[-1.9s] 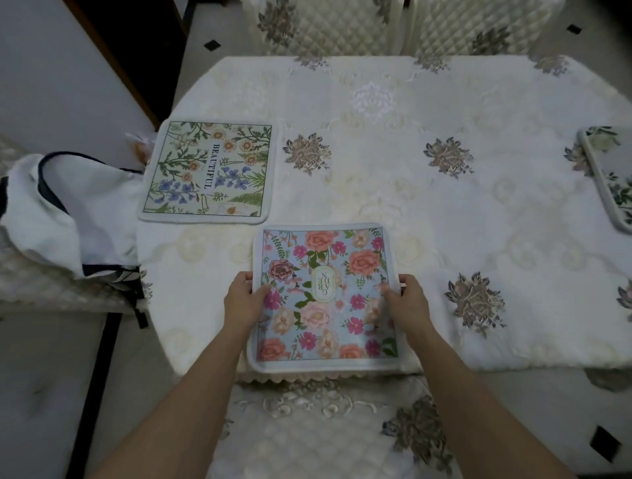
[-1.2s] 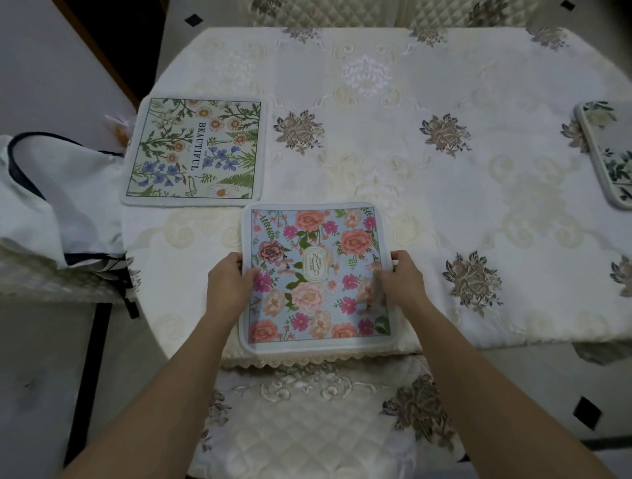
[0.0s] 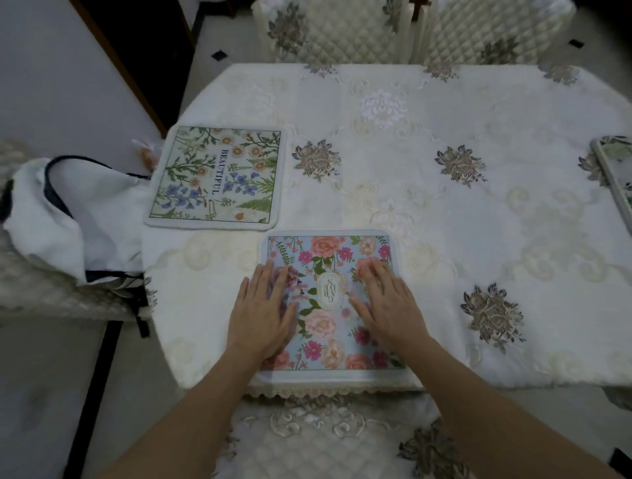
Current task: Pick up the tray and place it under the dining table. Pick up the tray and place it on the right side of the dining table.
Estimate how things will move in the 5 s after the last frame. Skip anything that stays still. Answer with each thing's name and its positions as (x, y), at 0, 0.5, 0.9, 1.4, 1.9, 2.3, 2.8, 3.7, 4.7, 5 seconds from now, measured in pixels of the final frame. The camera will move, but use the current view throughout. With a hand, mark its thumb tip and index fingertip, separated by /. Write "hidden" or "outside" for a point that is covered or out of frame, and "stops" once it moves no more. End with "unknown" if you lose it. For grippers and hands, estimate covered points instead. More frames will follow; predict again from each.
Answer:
left hand: (295, 300)/(282, 267) (333, 271)/(314, 220) (349, 282)/(332, 230) (537, 354)/(534, 297) outside outside outside outside outside outside
right hand: (354, 297)/(367, 263) (377, 264)/(387, 229) (382, 279)/(387, 246) (584, 393)/(597, 357) outside outside outside outside outside outside

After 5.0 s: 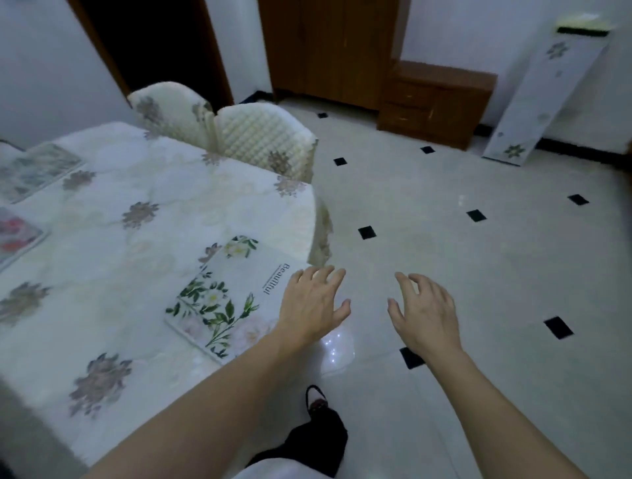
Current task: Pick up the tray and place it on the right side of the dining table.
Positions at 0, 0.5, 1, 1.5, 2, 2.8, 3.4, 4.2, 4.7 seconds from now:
white rose-print 'Beautiful' placemat: (242, 299) (242, 299) (242, 299) (247, 296) (247, 296) (215, 251) (218, 211) (360, 174) (402, 149)
left hand: (345, 303)/(336, 279) (254, 258)/(238, 247) (214, 289)/(191, 294) (213, 324)/(186, 350) (212, 325)/(195, 340) (150, 275)/(151, 278) (143, 216)/(145, 229) (307, 148)/(305, 155) (360, 120)/(357, 127)
right hand: (396, 304)/(404, 282) (307, 238)/(303, 219) (275, 241)/(268, 228) (275, 253)/(273, 248) (272, 255)/(273, 247) (231, 202)/(234, 209) (244, 164)/(244, 169) (408, 152)/(408, 160) (446, 139)/(443, 145)

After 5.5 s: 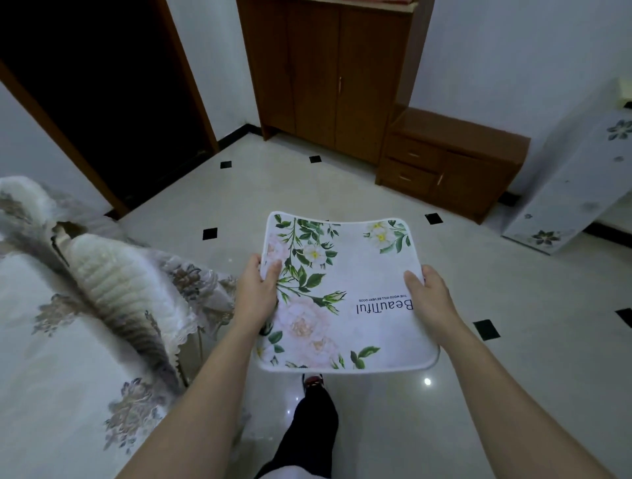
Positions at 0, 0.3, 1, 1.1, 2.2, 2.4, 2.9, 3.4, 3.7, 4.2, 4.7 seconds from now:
white rose-print 'Beautiful' placemat: (343, 294) (316, 227) (249, 154) (243, 146) (125, 132) (83, 130) outside outside outside outside outside
left hand: (277, 261)/(275, 265) (259, 205)/(258, 209) (199, 143)/(199, 149) (194, 136)/(194, 142) (77, 130)/(79, 135) (30, 128)/(31, 136) outside outside outside outside outside
right hand: (407, 274)/(404, 281) (364, 205)/(364, 213) (280, 132)/(280, 138) (271, 125)/(271, 130) (140, 111)/(143, 116) (102, 110)/(105, 113) (10, 122)/(11, 127) outside outside outside outside

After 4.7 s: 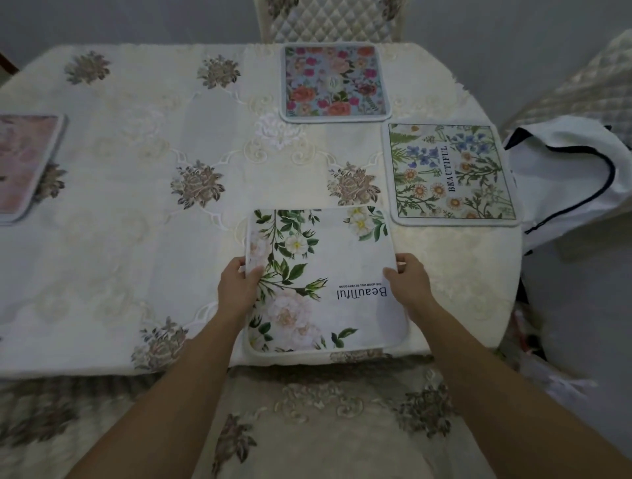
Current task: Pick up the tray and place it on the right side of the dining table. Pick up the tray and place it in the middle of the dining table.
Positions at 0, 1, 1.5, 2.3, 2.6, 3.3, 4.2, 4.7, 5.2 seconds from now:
left hand: (262, 268)/(257, 265) (309, 280)/(305, 251) (298, 285)/(284, 250) (349, 281)/(326, 229) (376, 302)/(355, 246) (199, 370)/(162, 325) outside outside outside
right hand: (388, 270)/(391, 263) (343, 278)/(350, 251) (353, 280)/(372, 246) (412, 269)/(424, 229) (414, 306)/(426, 262) (250, 342)/(248, 296) outside outside outside

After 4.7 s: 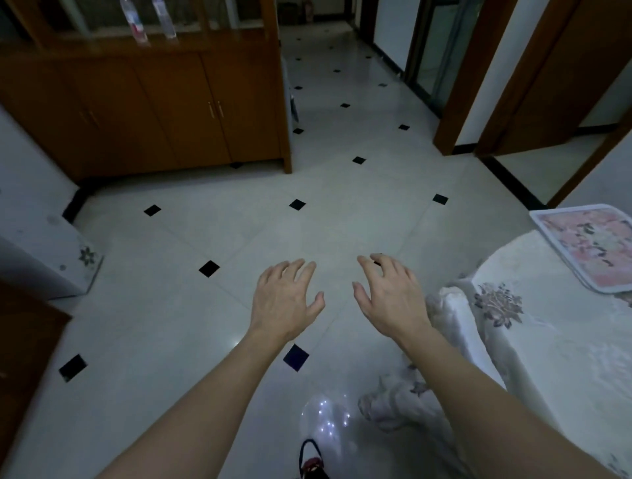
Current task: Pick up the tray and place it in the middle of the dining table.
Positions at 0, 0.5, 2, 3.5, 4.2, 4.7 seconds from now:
left hand: (318, 294)/(306, 270) (324, 217)/(317, 203) (471, 90)/(476, 86) outside outside outside
right hand: (358, 285)/(366, 266) (358, 216)/(366, 209) (484, 103)/(497, 102) outside (565, 230)/(566, 241) (573, 241)/(563, 248)

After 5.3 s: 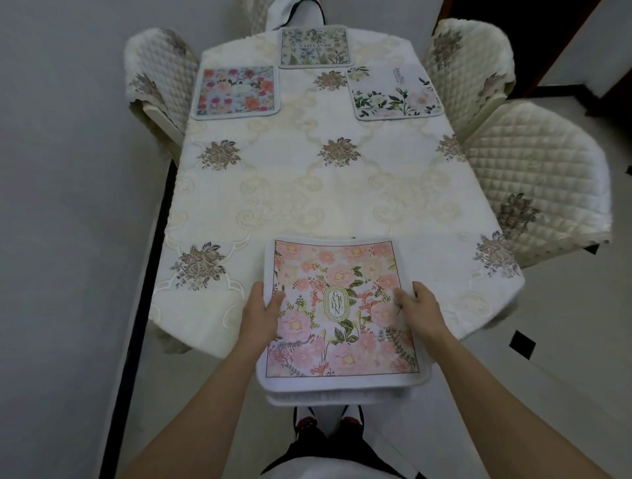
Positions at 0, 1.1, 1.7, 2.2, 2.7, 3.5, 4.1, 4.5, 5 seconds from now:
pink floral placemat: (339, 308) (376, 242) (517, 357) outside outside outside outside outside (614, 58)
left hand: (280, 292)/(278, 293) (306, 211)/(304, 221) (462, 281)/(454, 283) outside/(623, 349) outside outside outside outside (603, 37)/(596, 41)
right hand: (397, 289)/(396, 296) (456, 225)/(447, 233) outside/(630, 419) outside outside outside outside outside outside

